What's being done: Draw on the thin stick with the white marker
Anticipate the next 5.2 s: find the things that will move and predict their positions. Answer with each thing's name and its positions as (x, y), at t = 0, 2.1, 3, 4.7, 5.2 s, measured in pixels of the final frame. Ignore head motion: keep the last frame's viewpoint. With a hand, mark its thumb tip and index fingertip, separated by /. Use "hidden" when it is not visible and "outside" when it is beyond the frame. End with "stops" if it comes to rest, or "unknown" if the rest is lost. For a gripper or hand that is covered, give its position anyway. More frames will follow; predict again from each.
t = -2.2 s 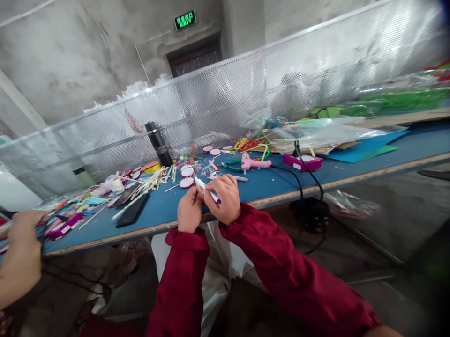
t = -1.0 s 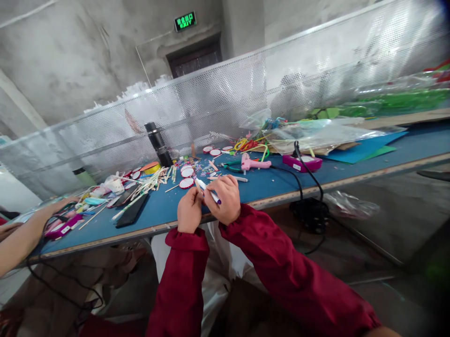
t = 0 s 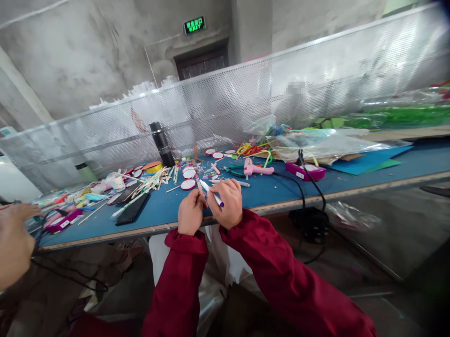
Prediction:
white marker with purple end: (212, 193) (221, 190) hidden hidden hidden

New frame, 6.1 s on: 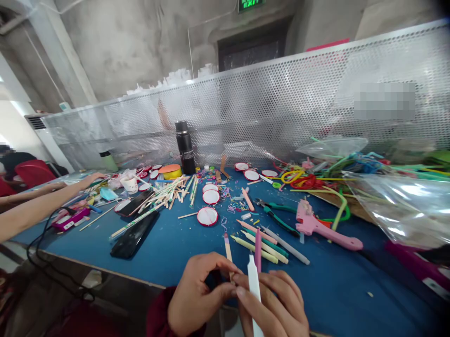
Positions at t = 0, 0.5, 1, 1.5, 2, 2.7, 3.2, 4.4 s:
white marker with purple end: (255, 295) (254, 294) (251, 291) (256, 293) (274, 302) (275, 288) (273, 285) (267, 282)
thin wooden stick: (229, 253) (227, 252) (229, 250) (223, 246) (220, 233) (225, 239) (223, 238) (220, 237)
left hand: (244, 285)/(241, 279) (237, 279)/(241, 273) (238, 273)/(230, 252) (232, 258)/(228, 267) (231, 242)/(233, 253) (234, 248)/(237, 258) (233, 249)/(236, 257) (231, 250)/(233, 253)
right hand: (242, 291)/(239, 291) (240, 289)/(238, 291) (239, 287)/(236, 288) (242, 292)/(238, 291) (259, 291)/(248, 272) (272, 286)/(265, 276) (266, 279)/(261, 273) (260, 273)/(258, 266)

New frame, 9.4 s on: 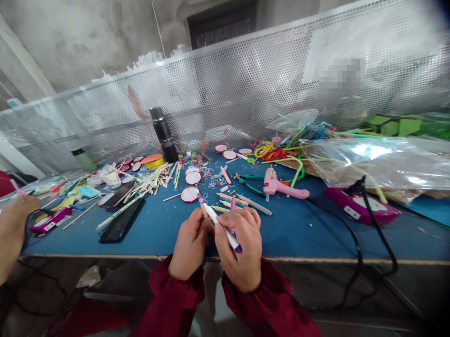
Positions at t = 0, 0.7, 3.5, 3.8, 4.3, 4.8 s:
white marker with purple end: (223, 227) (224, 227) (231, 214) (232, 214) (231, 211) (228, 213)
thin wooden stick: (203, 208) (204, 207) (217, 210) (217, 210) (216, 210) (213, 206)
pink marker: (233, 208) (233, 208) hidden hidden hidden (224, 223)
left hand: (211, 218)/(215, 221) (211, 217)/(214, 223) (37, 208)/(44, 220) (36, 206)/(44, 218) (45, 210)/(49, 216) (46, 208)/(49, 217)
right hand: (222, 223)/(218, 225) (222, 222)/(218, 225) (217, 213)/(219, 211) (216, 213)/(219, 211) (216, 210)/(219, 207) (213, 212)/(215, 210)

